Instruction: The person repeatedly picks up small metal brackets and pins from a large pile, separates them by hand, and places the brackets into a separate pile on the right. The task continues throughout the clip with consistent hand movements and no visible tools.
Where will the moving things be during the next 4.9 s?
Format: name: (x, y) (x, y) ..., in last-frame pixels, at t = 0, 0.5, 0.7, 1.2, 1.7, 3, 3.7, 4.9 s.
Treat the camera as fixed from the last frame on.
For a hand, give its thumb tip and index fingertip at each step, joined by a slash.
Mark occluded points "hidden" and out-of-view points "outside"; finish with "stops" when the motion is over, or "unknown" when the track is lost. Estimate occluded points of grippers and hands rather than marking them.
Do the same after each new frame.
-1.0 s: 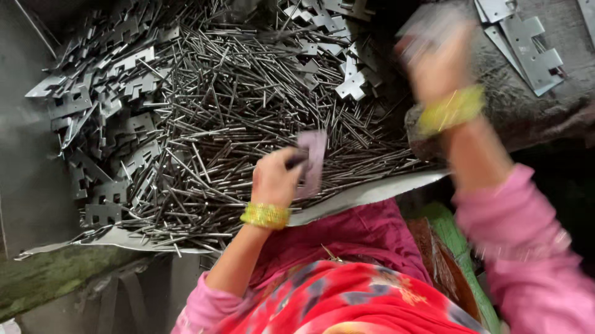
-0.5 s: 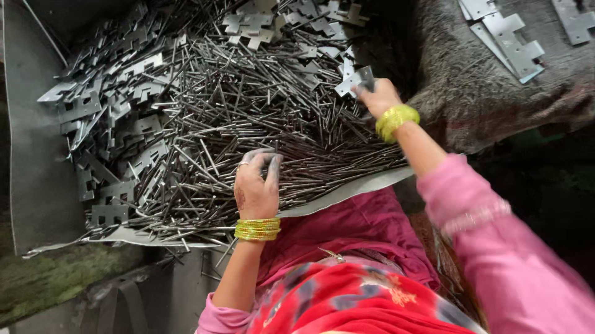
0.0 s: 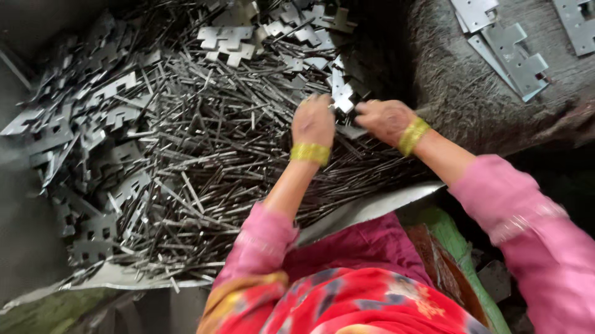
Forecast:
metal hinge plate with holes: (352, 130) (359, 141) (324, 157) (300, 171) (273, 206) hidden (228, 193) (228, 193)
shiny notched metal bracket: (341, 93) (296, 109) (276, 146) (290, 177) (103, 189) hidden hidden hidden
left hand: (330, 111)/(328, 104) (290, 117)/(286, 115) (265, 150)/(261, 142) (297, 177)/(297, 169) (138, 175)/(133, 175) (101, 189)/(106, 190) (116, 217)/(97, 232) (123, 173)/(79, 158)
right hand: (367, 124)/(366, 123) (355, 122)/(350, 122) (323, 136)/(316, 137) (300, 154)/(299, 143) (315, 186)/(309, 174) unknown

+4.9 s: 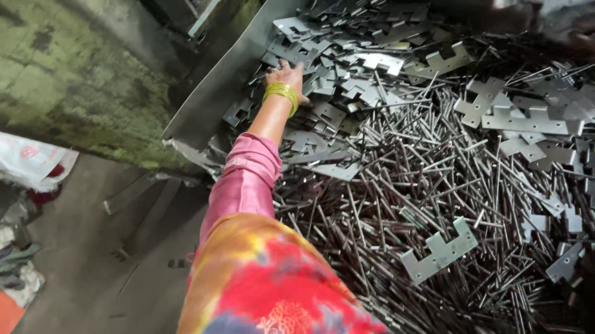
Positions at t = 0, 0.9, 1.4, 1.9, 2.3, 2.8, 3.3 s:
bunch of notched metal brackets: (302, 76) (333, 115) (375, 224) (420, 225) stops
grey notched metal bracket: hidden hidden hidden (482, 299) (528, 290) (524, 313) (510, 282)
bluish notched metal bracket: (565, 263) (565, 263) (565, 263) (565, 263) (565, 263) (562, 239) (522, 223)
left hand: (308, 104)/(299, 64) (327, 134)/(326, 136) (391, 201)/(386, 187) (477, 281)/(476, 274) (492, 282)/(491, 268) (556, 260)/(552, 257) (498, 211)/(500, 199)
right hand: (477, 309)/(494, 300) (442, 295)/(459, 285) (440, 318)/(445, 304) (501, 332)/(480, 298) (527, 301)/(531, 301) (497, 295)/(496, 291) (505, 272)/(501, 275)

